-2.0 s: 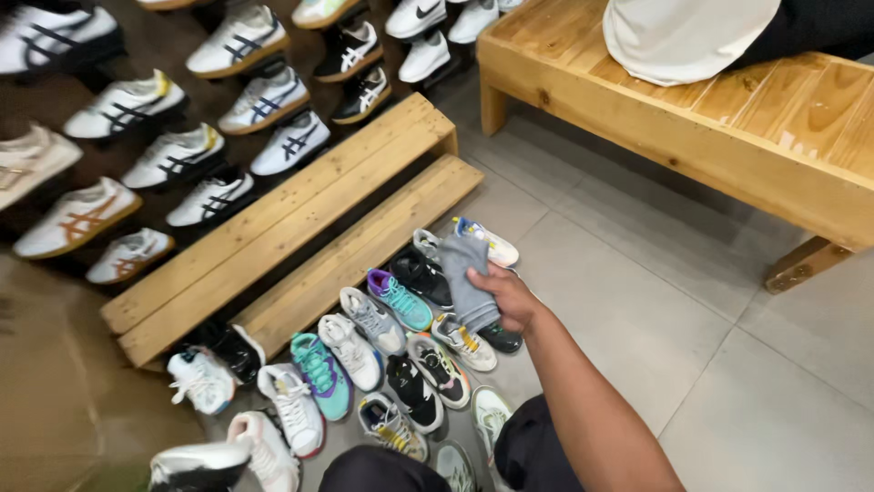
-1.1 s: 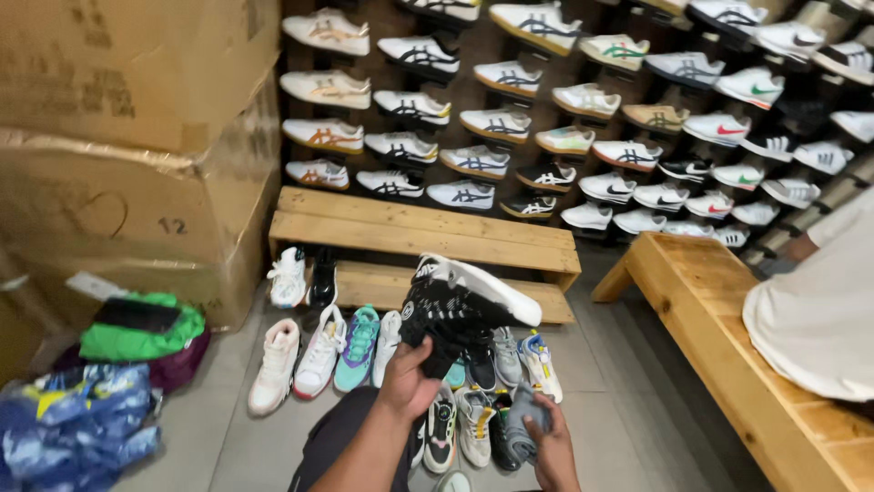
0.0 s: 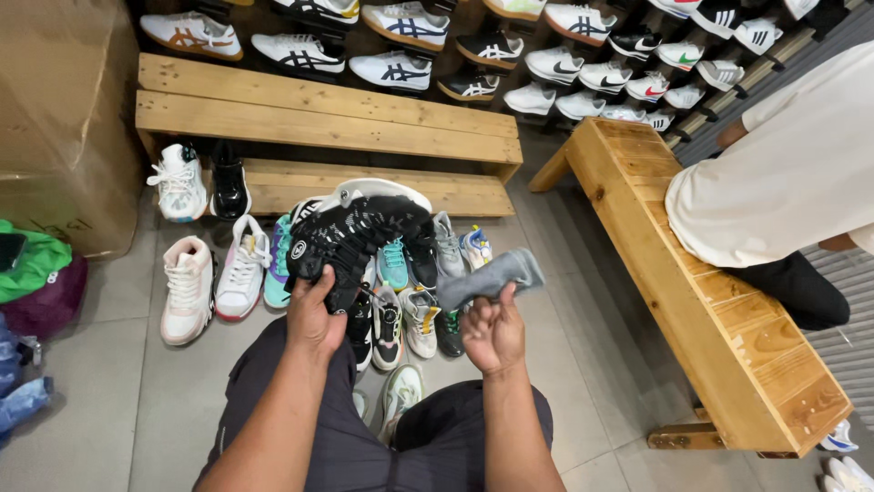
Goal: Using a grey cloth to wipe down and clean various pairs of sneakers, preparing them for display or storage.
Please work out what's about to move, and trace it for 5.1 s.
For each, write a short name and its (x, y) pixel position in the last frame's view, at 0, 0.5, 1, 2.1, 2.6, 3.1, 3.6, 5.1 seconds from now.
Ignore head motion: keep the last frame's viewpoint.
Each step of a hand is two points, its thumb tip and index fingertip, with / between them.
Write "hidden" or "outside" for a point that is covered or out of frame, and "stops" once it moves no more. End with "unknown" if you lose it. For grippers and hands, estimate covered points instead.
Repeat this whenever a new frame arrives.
black high-top sneaker with white sole: (358, 238) (391, 251) (441, 317) (409, 307) (410, 356) (414, 365) stops
grey cloth: (489, 280) (479, 310) (515, 303) (493, 303) (444, 314) (458, 306) (482, 340) (461, 308)
left hand: (332, 272)/(323, 259) (378, 304)/(373, 285) (430, 391)/(429, 357) (400, 317)/(391, 337) (405, 331)/(397, 343) (409, 337)/(402, 346) (406, 341)/(396, 352) (408, 342)/(395, 356)
right hand: (518, 289)/(493, 317) (498, 308)/(488, 311) (514, 309)/(496, 307) (491, 317)/(502, 287) (465, 332)/(445, 309) (471, 323)/(463, 304) (483, 349)/(476, 328) (462, 314)/(452, 294)

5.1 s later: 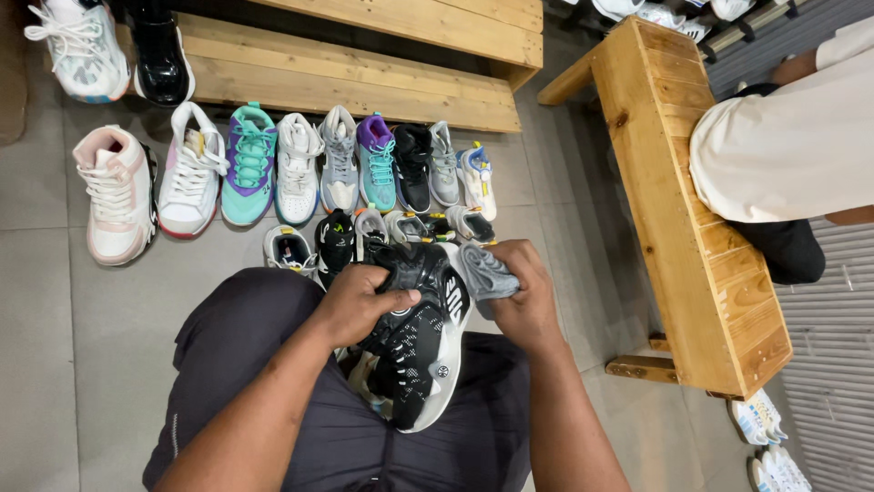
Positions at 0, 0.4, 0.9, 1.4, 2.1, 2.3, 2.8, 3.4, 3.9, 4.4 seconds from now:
black high-top sneaker with white sole: (421, 332) (419, 333) (416, 324) (416, 322) (420, 314) (415, 308) (421, 307) (421, 311) (421, 320) (417, 323)
grey cloth: (486, 276) (475, 331) (489, 303) (488, 313) (498, 304) (476, 308) (491, 290) (490, 295) stops
left hand: (411, 303)/(393, 315) (417, 300)/(375, 313) (418, 308)/(397, 324) (423, 313)/(390, 322) (418, 304)/(391, 318) (416, 306)/(387, 316) (411, 301)/(385, 320) stops
right hand: (485, 282)/(478, 259) (493, 343)/(459, 319) (480, 315)/(484, 310) (482, 317)/(483, 319) (492, 306)/(496, 307) (469, 313)/(477, 314) (483, 295)/(485, 289) (480, 304)/(488, 292) (474, 309)/(478, 298) (473, 311)/(479, 303)

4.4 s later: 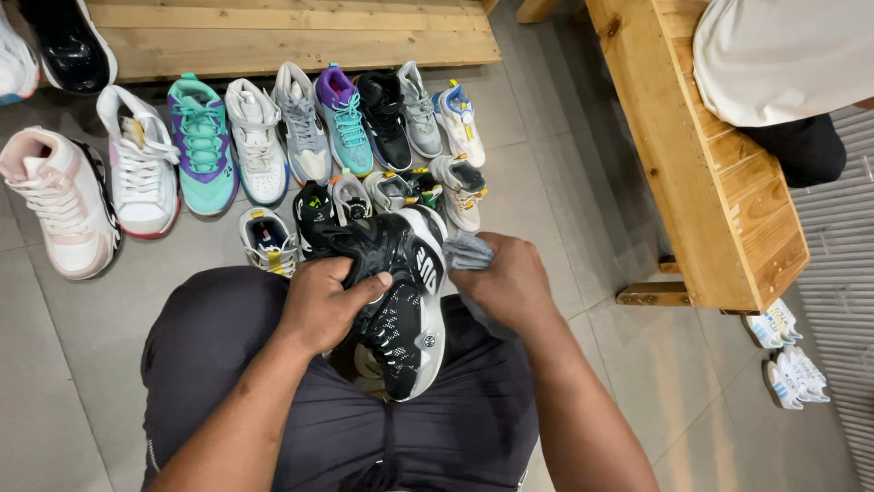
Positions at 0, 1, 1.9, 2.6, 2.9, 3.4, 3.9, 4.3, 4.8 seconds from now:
black high-top sneaker with white sole: (399, 298) (416, 263) (551, 268) (404, 223) (377, 189) (414, 171) (382, 157) (406, 181) (383, 167)
grey cloth: (468, 260) (436, 316) (480, 301) (484, 306) (486, 266) (551, 226) (526, 215) (506, 237) (464, 240)
left hand: (384, 287)/(367, 303) (393, 243)/(352, 259) (537, 312)/(536, 231) (404, 318)/(385, 253) (370, 274)/(378, 226) (424, 238)/(428, 208) (398, 221)/(404, 185) (383, 259)/(391, 206) (351, 234)/(385, 207)
right hand: (457, 277)/(463, 266) (450, 285)/(422, 258) (496, 269)/(470, 246) (505, 271)/(479, 242) (500, 249)/(484, 239) (583, 203)/(554, 186) (552, 189)/(556, 187) (525, 201)/(524, 191) (475, 198)/(477, 180)

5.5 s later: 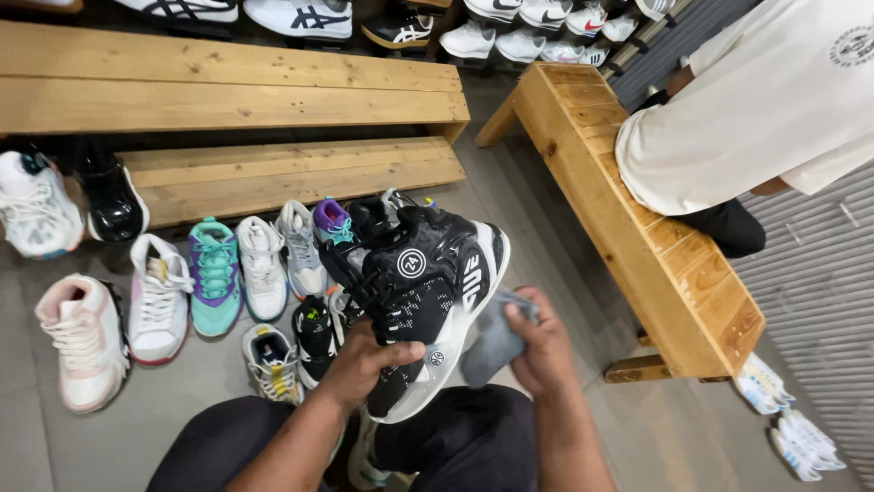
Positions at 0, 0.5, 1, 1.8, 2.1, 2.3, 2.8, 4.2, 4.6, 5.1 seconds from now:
black high-top sneaker with white sole: (417, 301) (424, 305) (432, 307) (429, 307) (434, 309) (436, 309) (433, 310) (435, 315) (431, 321) (418, 318)
grey cloth: (494, 339) (533, 326) (549, 327) (523, 329) (532, 331) (529, 332) (516, 331) (523, 339) (522, 339) (526, 345)
left hand: (424, 357)/(434, 329) (427, 358)/(439, 332) (434, 362)/(442, 340) (450, 367)/(431, 313) (454, 371)/(441, 325) (455, 372)/(449, 340) (458, 377)/(442, 338) (457, 380)/(453, 340) (453, 377)/(441, 332) (446, 386)/(448, 360)
right hand: (508, 318)/(515, 312) (553, 310)/(545, 291) (542, 328)/(541, 302) (529, 295)/(527, 299) (542, 301)/(541, 298) (535, 298)/(533, 302) (517, 319)/(518, 325) (527, 316)/(526, 318) (524, 317)/(522, 318) (534, 322)/(530, 318)

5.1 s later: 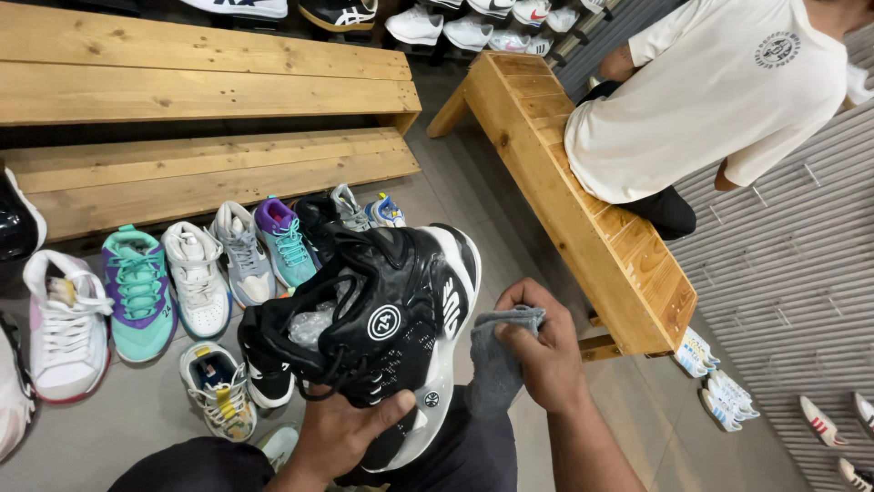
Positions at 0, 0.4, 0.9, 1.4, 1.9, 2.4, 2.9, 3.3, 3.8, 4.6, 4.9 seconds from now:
black high-top sneaker with white sole: (380, 335) (376, 332) (398, 347) (409, 351) (404, 347) (396, 346) (405, 349) (401, 347) (395, 350) stops
grey cloth: (497, 359) (484, 352) (510, 370) (514, 374) (510, 363) (510, 351) (507, 352) (501, 356) (501, 358) (503, 350) (531, 331)
left hand: (414, 407)/(415, 378) (411, 405)/(412, 370) (422, 414)/(411, 358) (420, 418)/(403, 358) (415, 418)/(389, 343) (409, 413)/(365, 332) (420, 409)/(381, 336) (417, 407)/(383, 343) (415, 408)/(388, 347) (417, 406)/(396, 356) (414, 407)/(395, 354)
right hand: (505, 334)/(499, 330) (481, 329)/(484, 335) (491, 350)/(489, 351) (496, 354)/(495, 362) (493, 343)/(492, 352) (500, 331)/(501, 337) (497, 331)/(502, 339) (487, 332)/(498, 342) (485, 336)/(494, 345) (492, 329)/(497, 336) (520, 293)/(520, 298)

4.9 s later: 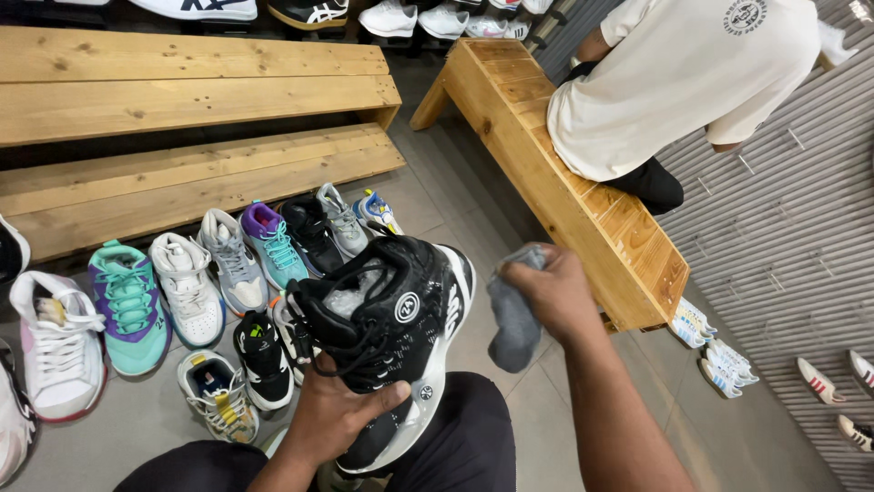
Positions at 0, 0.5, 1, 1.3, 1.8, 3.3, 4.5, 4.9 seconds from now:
black high-top sneaker with white sole: (384, 340) (379, 339) (378, 337) (371, 333) (359, 325) (378, 343) (374, 353) (362, 333)
grey cloth: (516, 312) (496, 331) (485, 335) (461, 366) (466, 344) (447, 330) (493, 314) (435, 376)
left hand: (406, 393)/(385, 344) (402, 398)/(374, 343) (407, 392)/(381, 342) (401, 384)/(380, 338) (374, 388)/(374, 342) (394, 392)/(390, 360) (383, 416)/(383, 367) (382, 384)/(378, 350)
right hand: (504, 276)/(504, 281) (480, 308)/(489, 312) (477, 309)/(484, 312) (446, 342)/(451, 342) (484, 322)/(475, 320) (477, 355)/(441, 319) (505, 330)/(477, 317) (423, 400)/(422, 371)

